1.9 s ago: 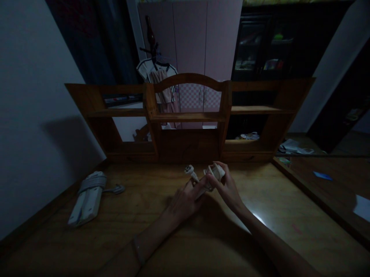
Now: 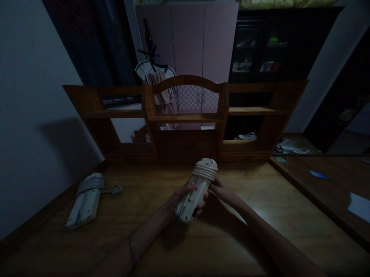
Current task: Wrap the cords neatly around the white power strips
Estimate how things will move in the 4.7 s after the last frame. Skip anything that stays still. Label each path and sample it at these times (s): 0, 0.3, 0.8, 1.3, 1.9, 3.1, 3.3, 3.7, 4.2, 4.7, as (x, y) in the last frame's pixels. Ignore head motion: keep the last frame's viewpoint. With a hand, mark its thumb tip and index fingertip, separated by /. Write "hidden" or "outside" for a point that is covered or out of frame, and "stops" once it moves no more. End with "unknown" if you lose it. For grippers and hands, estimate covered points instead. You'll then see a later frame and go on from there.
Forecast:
left hand: (195, 186)/(206, 191) (200, 185)/(208, 189) (202, 187)/(207, 185) (192, 178)/(203, 186) (194, 181)/(203, 181) (200, 184)/(198, 176) (201, 185)/(201, 183) (199, 188)/(201, 182) (198, 190)/(201, 181) (201, 184)/(199, 177)
right hand: (204, 183)/(203, 185) (208, 183)/(204, 181) (208, 186)/(203, 181) (204, 179)/(200, 175) (209, 179)/(202, 174) (210, 174)/(211, 165) (210, 174)/(213, 164) (210, 177)/(213, 163) (210, 179)/(206, 169) (212, 176)/(211, 167)

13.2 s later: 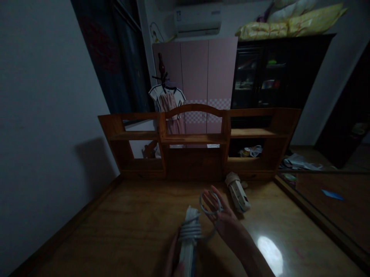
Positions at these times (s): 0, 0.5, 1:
right hand: (220, 213)/(214, 190) (209, 214)/(207, 199) (207, 218)/(205, 202)

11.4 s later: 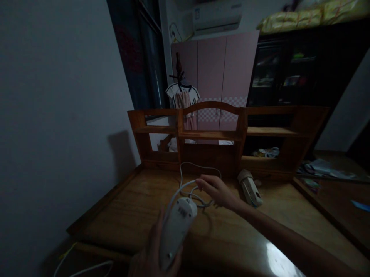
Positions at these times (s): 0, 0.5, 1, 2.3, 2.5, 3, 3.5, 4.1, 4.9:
white power strip with grey-white cord: (176, 232) (182, 241) (192, 257) (200, 254) (201, 253) (199, 250) (183, 246) (182, 247) (184, 250)
left hand: (174, 240)/(160, 212) (176, 253)/(161, 225) unknown
right hand: (198, 181)/(200, 191) (206, 186)/(206, 192) (208, 190)/(209, 196) (205, 183)/(209, 192) (204, 184)/(207, 195) (200, 184)/(204, 195) (186, 213)/(192, 223) (200, 185)/(201, 194) (195, 188)/(196, 199)

